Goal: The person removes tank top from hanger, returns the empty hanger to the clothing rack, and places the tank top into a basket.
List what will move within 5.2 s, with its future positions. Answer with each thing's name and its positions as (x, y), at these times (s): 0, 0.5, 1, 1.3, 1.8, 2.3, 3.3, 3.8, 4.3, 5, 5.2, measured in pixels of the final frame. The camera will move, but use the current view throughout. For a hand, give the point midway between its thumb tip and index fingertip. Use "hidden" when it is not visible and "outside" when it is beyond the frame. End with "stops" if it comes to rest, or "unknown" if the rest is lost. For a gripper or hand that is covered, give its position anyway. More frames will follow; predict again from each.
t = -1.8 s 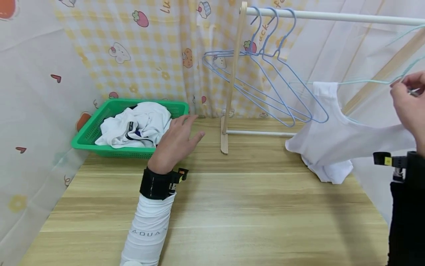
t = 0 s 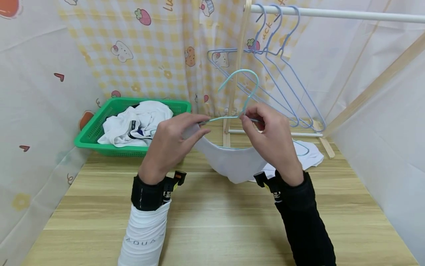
white tank top: (242, 163) (241, 162) (247, 156) (247, 153) (246, 154) (248, 168) (255, 166) stops
mint green wire hanger: (243, 130) (242, 131) (256, 127) (262, 126) (264, 126) (258, 118) (307, 109) (384, 94) (350, 79) (313, 63) (301, 67)
left hand: (207, 126) (200, 126) (188, 123) (180, 118) (180, 116) (206, 128) (208, 135) (207, 135) (205, 132) stops
right hand: (242, 120) (244, 118) (265, 114) (276, 112) (278, 111) (276, 108) (334, 103) (418, 82) unknown

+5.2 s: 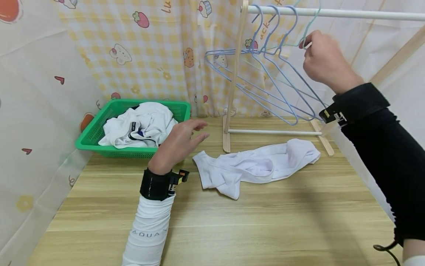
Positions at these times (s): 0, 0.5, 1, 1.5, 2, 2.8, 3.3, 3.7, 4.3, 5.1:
white tank top: (254, 165) (254, 165) (254, 165) (254, 165) (254, 165) (254, 165) (254, 165) (263, 160) (259, 168) (232, 120)
mint green wire hanger: (297, 66) (288, 74) stops
left hand: (206, 130) (206, 130) (206, 129) (206, 125) (210, 124) (247, 161) (257, 171) (257, 167) (251, 170) (240, 98)
right hand: (309, 44) (302, 55) (306, 37) (284, 69) (251, 112) (255, 114) (257, 113) (259, 112) (261, 112) (271, 108)

